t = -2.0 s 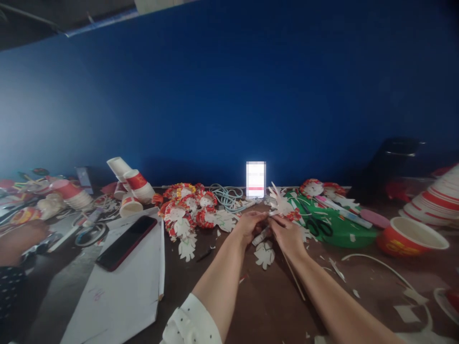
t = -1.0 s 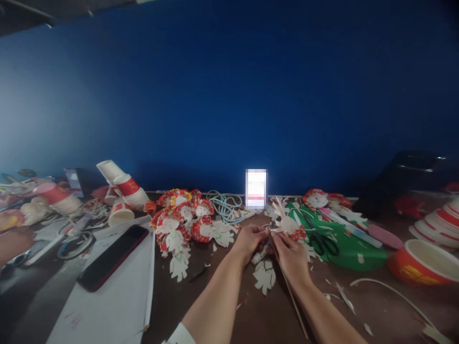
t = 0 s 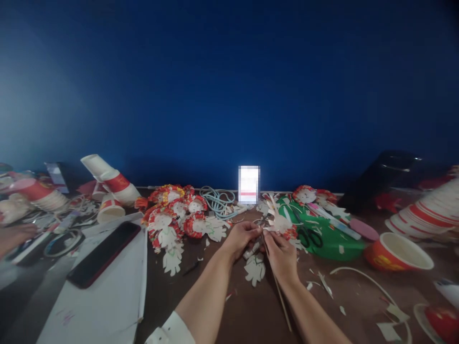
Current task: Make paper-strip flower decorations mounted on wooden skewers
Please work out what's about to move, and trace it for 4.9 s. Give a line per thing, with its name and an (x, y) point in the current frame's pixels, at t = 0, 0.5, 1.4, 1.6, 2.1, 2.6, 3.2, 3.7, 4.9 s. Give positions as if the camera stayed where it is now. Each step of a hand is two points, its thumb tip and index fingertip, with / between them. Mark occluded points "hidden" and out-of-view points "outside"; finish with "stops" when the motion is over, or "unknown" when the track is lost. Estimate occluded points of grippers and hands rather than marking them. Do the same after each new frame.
red and white paper flower: (282, 225) (281, 225) (279, 222) (279, 224) (281, 223) (280, 224) (275, 222) (276, 220) (258, 224)
left hand: (266, 228)/(258, 233) (267, 228)/(262, 236) (267, 227)/(260, 233) (267, 227)/(258, 233) (268, 228)/(258, 232) (269, 229)/(260, 233) (265, 225)/(255, 230) (262, 220)/(257, 228) (263, 230)/(258, 233)
right hand: (264, 231)/(259, 239) (264, 232)/(262, 241) (264, 231)/(259, 235) (265, 232)/(259, 235) (268, 230)/(263, 240) (268, 230)/(263, 237) (260, 236)/(256, 236) (261, 233)/(256, 233) (260, 238)/(253, 231)

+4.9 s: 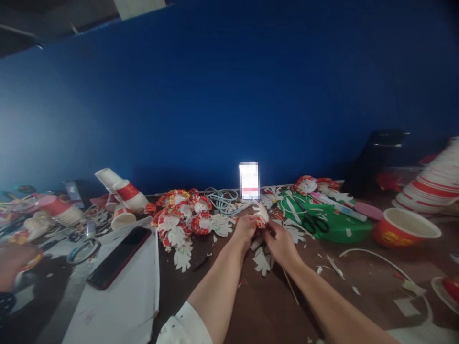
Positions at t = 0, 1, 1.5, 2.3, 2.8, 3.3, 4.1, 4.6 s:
red and white paper flower: (261, 215) (272, 211) stops
wooden skewer: (283, 270) (279, 263) (281, 263) (287, 259) stops
right hand: (264, 228)/(257, 222) (262, 223)/(262, 230) (261, 223)/(261, 228) (265, 220)/(268, 225) (264, 221)/(266, 228) (262, 222)/(267, 225) stops

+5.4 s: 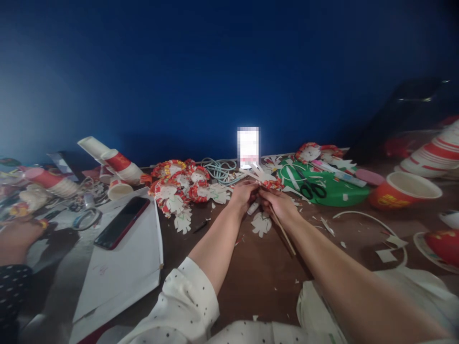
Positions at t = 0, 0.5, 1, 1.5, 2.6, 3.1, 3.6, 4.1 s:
red and white paper flower: (268, 181) (269, 177) (267, 178) (269, 176) (274, 176) (281, 177) (283, 175) (287, 172)
right hand: (257, 191)/(259, 191) (259, 189)/(259, 184) (259, 189)/(259, 187) (263, 188)/(262, 185) (259, 188)/(256, 183) stops

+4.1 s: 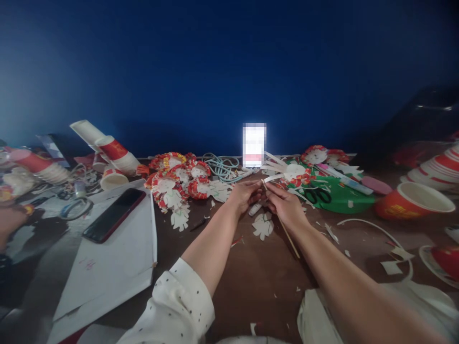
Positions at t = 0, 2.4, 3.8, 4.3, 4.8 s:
red and white paper flower: (293, 174) (268, 177) (290, 176) stops
wooden skewer: (281, 221) (295, 225) (286, 224) (286, 228) (285, 229)
right hand: (265, 191)/(261, 183) (267, 192)/(270, 191) (266, 189)/(262, 186) (265, 192)/(261, 189) (270, 186)/(266, 190)

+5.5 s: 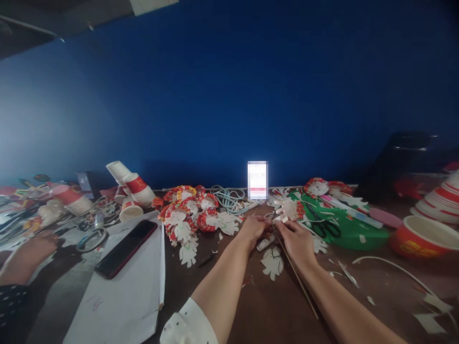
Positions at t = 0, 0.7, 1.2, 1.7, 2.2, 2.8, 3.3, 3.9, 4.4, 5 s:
red and white paper flower: (290, 208) (290, 210) (290, 213) (289, 211) (278, 217) (282, 213) (286, 215) (285, 209) (278, 210) (277, 211)
wooden skewer: (295, 270) (293, 271) (292, 271) (293, 269) (297, 273) (293, 271) (297, 271) (295, 261) (294, 260) (298, 264)
left hand: (277, 220)/(274, 223) (274, 216)/(269, 221) (271, 215)/(268, 219) (274, 216)/(268, 218) (275, 216)/(269, 221) (272, 219)/(268, 224) (272, 217)/(268, 220) (268, 214)/(266, 216) unknown
right hand: (277, 220)/(276, 229) (273, 223)/(271, 222) (270, 226)/(268, 222) (271, 226)/(267, 222) (273, 225)/(271, 233) (269, 226)/(271, 235) (269, 225)/(272, 228) (270, 225)/(269, 219) (268, 226)/(268, 222) (271, 228)/(272, 227)

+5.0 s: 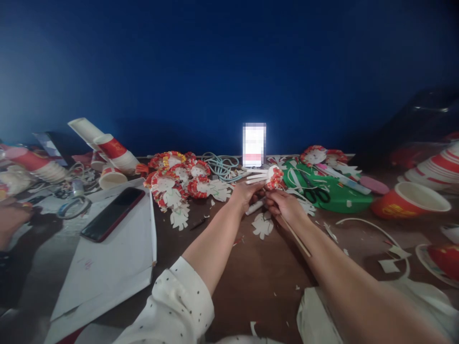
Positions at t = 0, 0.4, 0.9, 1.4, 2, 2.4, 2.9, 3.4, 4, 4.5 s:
red and white paper flower: (273, 178) (278, 176) (278, 178) (279, 179) (286, 181) (286, 180) (284, 181) (280, 180) (272, 177) (271, 178)
white glue stick: (255, 207) (255, 207) (255, 207) (261, 215) stops
white leaf-shaped paper cutout: (263, 226) (263, 226) (263, 226) (270, 230) (279, 231) (279, 231) (279, 231) (279, 231) (283, 235) (280, 236)
right hand: (265, 194)/(265, 193) (268, 192)/(269, 188) (267, 192)/(268, 190) (263, 188)/(267, 187) (272, 185)/(275, 183) (274, 183)/(277, 179) (273, 183)/(275, 181) (267, 188)/(268, 184) (263, 192)/(264, 192) (263, 194)/(266, 191)

